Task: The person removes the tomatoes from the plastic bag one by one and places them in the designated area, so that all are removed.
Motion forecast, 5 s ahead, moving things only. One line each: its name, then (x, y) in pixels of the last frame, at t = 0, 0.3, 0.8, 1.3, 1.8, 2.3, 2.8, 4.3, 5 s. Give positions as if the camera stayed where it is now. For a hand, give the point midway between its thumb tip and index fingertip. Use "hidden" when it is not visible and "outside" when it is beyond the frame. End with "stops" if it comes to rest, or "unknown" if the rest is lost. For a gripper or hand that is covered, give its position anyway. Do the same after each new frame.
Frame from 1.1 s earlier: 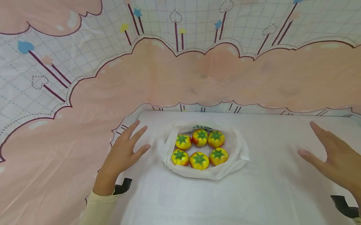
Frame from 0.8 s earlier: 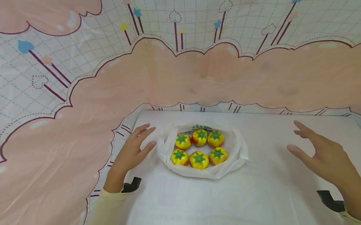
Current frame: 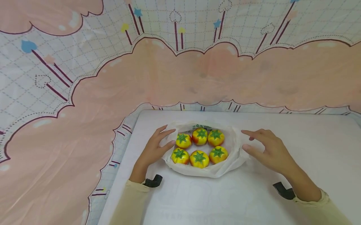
right hand: (239, 139) (232, 141) (223, 146) (218, 142) (218, 139) (218, 139) (218, 137) (212, 136) (214, 135)

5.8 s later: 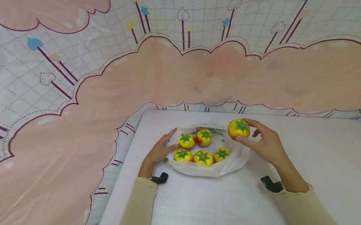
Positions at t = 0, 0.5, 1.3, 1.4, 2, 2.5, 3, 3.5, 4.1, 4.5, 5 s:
yellow-red tomato: (239, 129) (260, 127) (270, 129) (271, 130) (271, 128) (266, 133) (263, 137) (264, 137) (263, 137) (264, 138) (260, 139)
right hand: (236, 128) (258, 126) (268, 128) (268, 127) (268, 126) (264, 130) (260, 134) stops

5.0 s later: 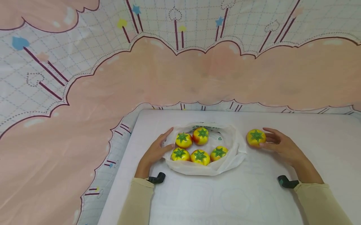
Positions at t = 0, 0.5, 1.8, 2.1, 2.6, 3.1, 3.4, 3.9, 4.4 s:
right hand: (257, 136) (258, 134) (239, 125) (226, 124) (207, 131) (197, 133) (195, 134) (194, 134) (195, 137)

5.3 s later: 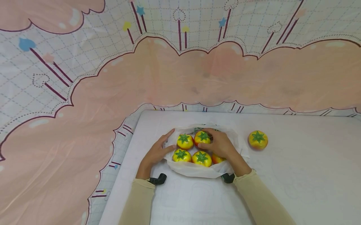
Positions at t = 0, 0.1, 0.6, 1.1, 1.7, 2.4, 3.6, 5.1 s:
yellow-red tomato: (202, 139) (202, 139) (204, 136) (205, 134) (211, 133) (221, 130) (240, 128) (265, 129)
right hand: (196, 138) (196, 138) (197, 135) (199, 134) (205, 132) (215, 129) (235, 126) (261, 125)

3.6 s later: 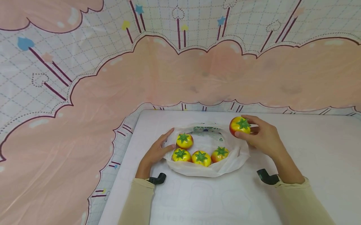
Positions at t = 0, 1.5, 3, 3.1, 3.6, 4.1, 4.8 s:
yellow-red tomato: (240, 127) (265, 128) (280, 134) (281, 134) (280, 137) stops
right hand: (234, 124) (260, 123) (278, 129) (279, 129) (278, 133) stops

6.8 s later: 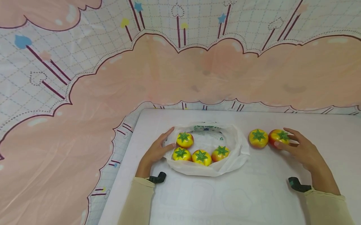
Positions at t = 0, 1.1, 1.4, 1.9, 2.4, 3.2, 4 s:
right hand: (277, 135) (281, 132) (278, 127) (260, 121) (238, 119) (200, 126) (182, 136)

